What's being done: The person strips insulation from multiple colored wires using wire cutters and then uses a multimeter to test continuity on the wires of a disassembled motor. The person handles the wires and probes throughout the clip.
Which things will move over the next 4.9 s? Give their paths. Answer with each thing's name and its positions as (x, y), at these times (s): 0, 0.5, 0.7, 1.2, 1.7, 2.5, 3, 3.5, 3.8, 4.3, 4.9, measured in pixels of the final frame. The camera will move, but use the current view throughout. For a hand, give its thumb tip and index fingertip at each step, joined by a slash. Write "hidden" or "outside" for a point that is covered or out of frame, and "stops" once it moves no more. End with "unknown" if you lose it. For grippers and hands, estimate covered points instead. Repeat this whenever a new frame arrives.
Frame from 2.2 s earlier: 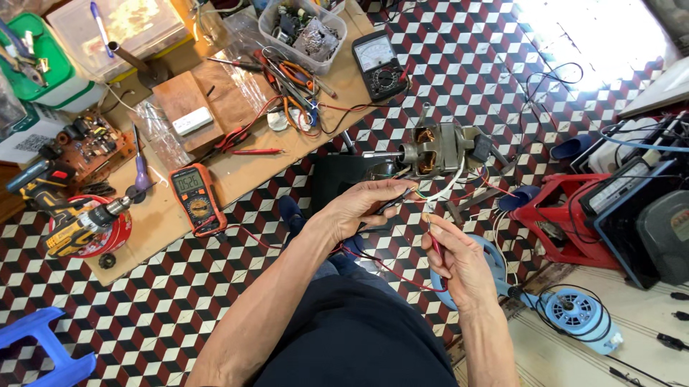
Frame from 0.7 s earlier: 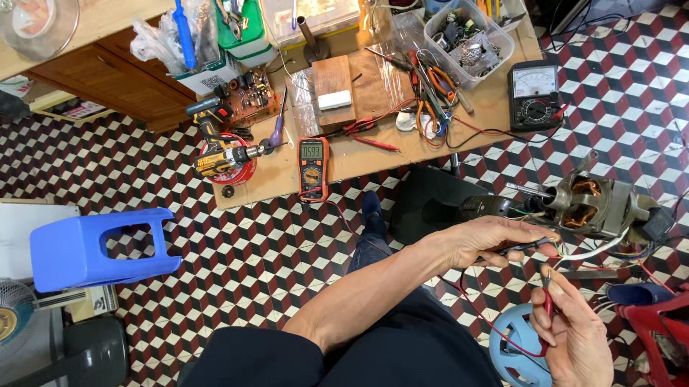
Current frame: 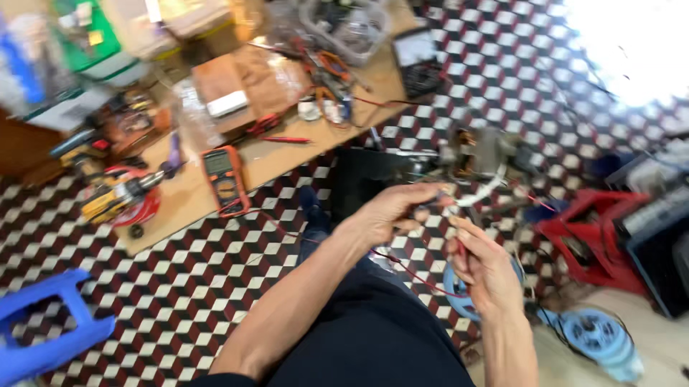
black multimeter probe: (424, 206) (427, 203) (425, 202) (413, 209) (426, 227) (431, 226) (426, 234) (426, 229) (425, 230) (440, 221) (438, 218)
red multimeter probe: (461, 247) (466, 247) (466, 246) (467, 245) (465, 248) (463, 247) (463, 246) (464, 249) (464, 248) (477, 247) (476, 248)
white-sleeved bundle of colored motor wires: (469, 200) (467, 200) (466, 199) (471, 199) (470, 200) (473, 200) (472, 201) (474, 203) (474, 202) (486, 200) (484, 200)
left hand: (435, 190)/(450, 190) (431, 186)/(444, 187) (431, 185)/(444, 185) (424, 192)/(433, 188) (437, 206)/(445, 199) (439, 208)/(448, 202) (443, 214)/(450, 210) (439, 208)/(449, 207) (438, 207)/(447, 207) (449, 202)/(461, 202) (448, 199)/(458, 200)
right hand: (467, 237)/(457, 223) (468, 232)/(457, 219) (469, 231)/(458, 219) (469, 231)/(459, 217) (467, 232)/(456, 218) (466, 230)/(454, 217) (465, 231)/(454, 217) (466, 232)/(455, 219) (466, 232)/(455, 220) (482, 233)/(468, 219) (480, 233)/(466, 220)

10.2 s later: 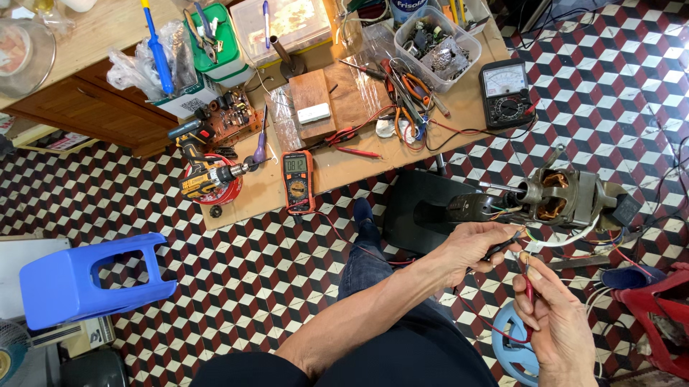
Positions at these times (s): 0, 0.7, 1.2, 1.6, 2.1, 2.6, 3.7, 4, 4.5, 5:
black multimeter probe: (498, 248) (487, 244) (485, 246) (473, 248) (462, 246) (470, 247) (475, 242) (479, 235) (467, 236) (460, 236)
red multimeter probe: (529, 289) (518, 285) (523, 289) (505, 293) (499, 287) (498, 285) (563, 298) (563, 289) (516, 283) (515, 282)
white-sleeved bundle of colored motor wires: (553, 244) (543, 241) (539, 240) (528, 240) (511, 238) (519, 242) (535, 230) (535, 230) (532, 220) (529, 218)
left hand: (511, 229)/(520, 236) (497, 227)/(509, 231) (496, 231)/(506, 233) (483, 234)/(494, 233) (475, 228)/(485, 228) (483, 232)/(492, 235) (499, 238)/(502, 240) (503, 235)/(498, 240) (492, 230)/(490, 232) (485, 231)/(485, 231)
right hand: (538, 274)/(525, 258) (527, 272)/(515, 256) (530, 274)/(517, 257) (513, 274)/(500, 259) (508, 271)/(496, 255) (506, 275)/(498, 258) (572, 274)/(546, 268) (564, 261)/(540, 264) (526, 255)/(500, 266) (524, 255)/(498, 268)

